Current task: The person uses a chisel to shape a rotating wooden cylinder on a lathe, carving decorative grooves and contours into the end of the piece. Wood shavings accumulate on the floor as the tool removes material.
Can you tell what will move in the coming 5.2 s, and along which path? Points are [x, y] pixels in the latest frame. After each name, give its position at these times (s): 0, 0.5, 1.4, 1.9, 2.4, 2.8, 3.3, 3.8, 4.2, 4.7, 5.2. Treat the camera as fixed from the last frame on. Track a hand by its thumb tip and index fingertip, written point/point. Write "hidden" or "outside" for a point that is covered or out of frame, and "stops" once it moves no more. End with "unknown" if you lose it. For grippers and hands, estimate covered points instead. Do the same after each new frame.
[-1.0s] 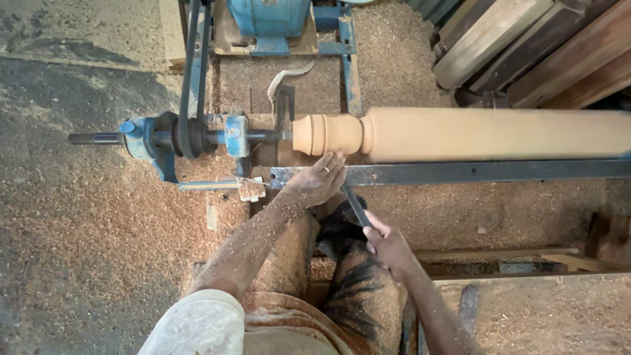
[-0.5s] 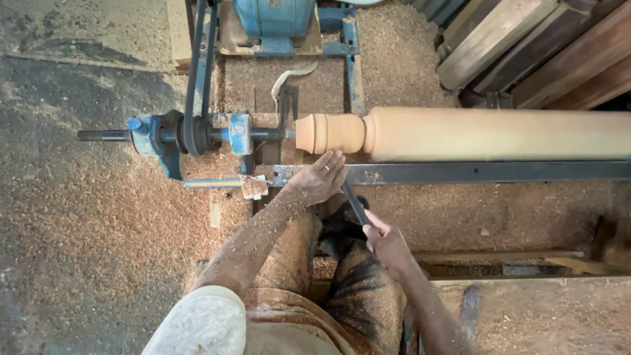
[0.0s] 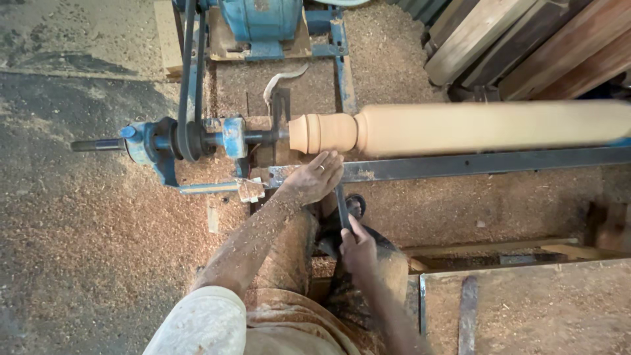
dark flat metal chisel: [343, 209] [347, 208] [352, 205] [337, 213] [316, 225] [339, 209] [344, 207] [353, 206] [351, 206] [349, 205] [345, 205]
left hand: [331, 183]/[342, 163] [334, 183]/[344, 163] [337, 182]/[343, 160] [327, 185]/[345, 165] [267, 229]/[268, 211] [329, 187]/[346, 171] [327, 184]/[342, 167] stops
right hand: [343, 233]/[346, 216] [349, 231]/[351, 214] [358, 224]/[355, 206] [335, 230]/[338, 214] [324, 241]/[326, 226] [337, 232]/[339, 215] [347, 228]/[347, 213] [360, 227]/[358, 209] [358, 227]/[354, 209] [355, 227]/[354, 209] [348, 224]/[347, 211]

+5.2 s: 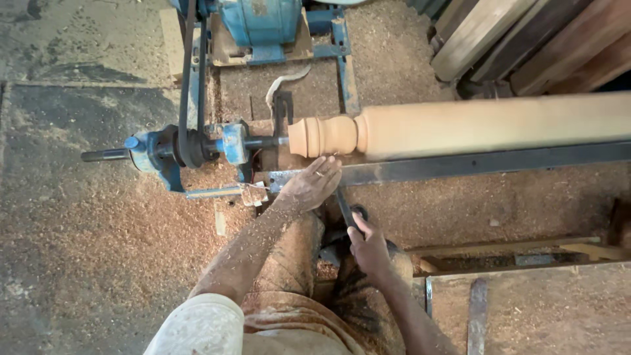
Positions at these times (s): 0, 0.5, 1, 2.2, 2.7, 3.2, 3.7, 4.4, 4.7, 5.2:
dark flat metal chisel: [345, 209] [341, 211] [337, 214] [345, 210] [347, 211] [348, 209] [351, 207] [347, 207] [350, 209] [323, 219]
left hand: [326, 188]/[338, 168] [326, 191]/[337, 170] [327, 191]/[340, 170] [335, 188]/[344, 171] [334, 187]/[344, 169] [334, 185]/[342, 167] [335, 186]/[342, 166] [333, 186]/[342, 167] [335, 188]/[344, 168] [288, 221]/[302, 197]
right hand: [349, 228]/[348, 214] [343, 229]/[343, 215] [337, 230]/[338, 217] [346, 233]/[351, 215] [347, 231]/[349, 214] [349, 227]/[349, 211] [356, 226]/[356, 208] [351, 228]/[350, 214] [355, 228]/[354, 212] [333, 241]/[334, 226]

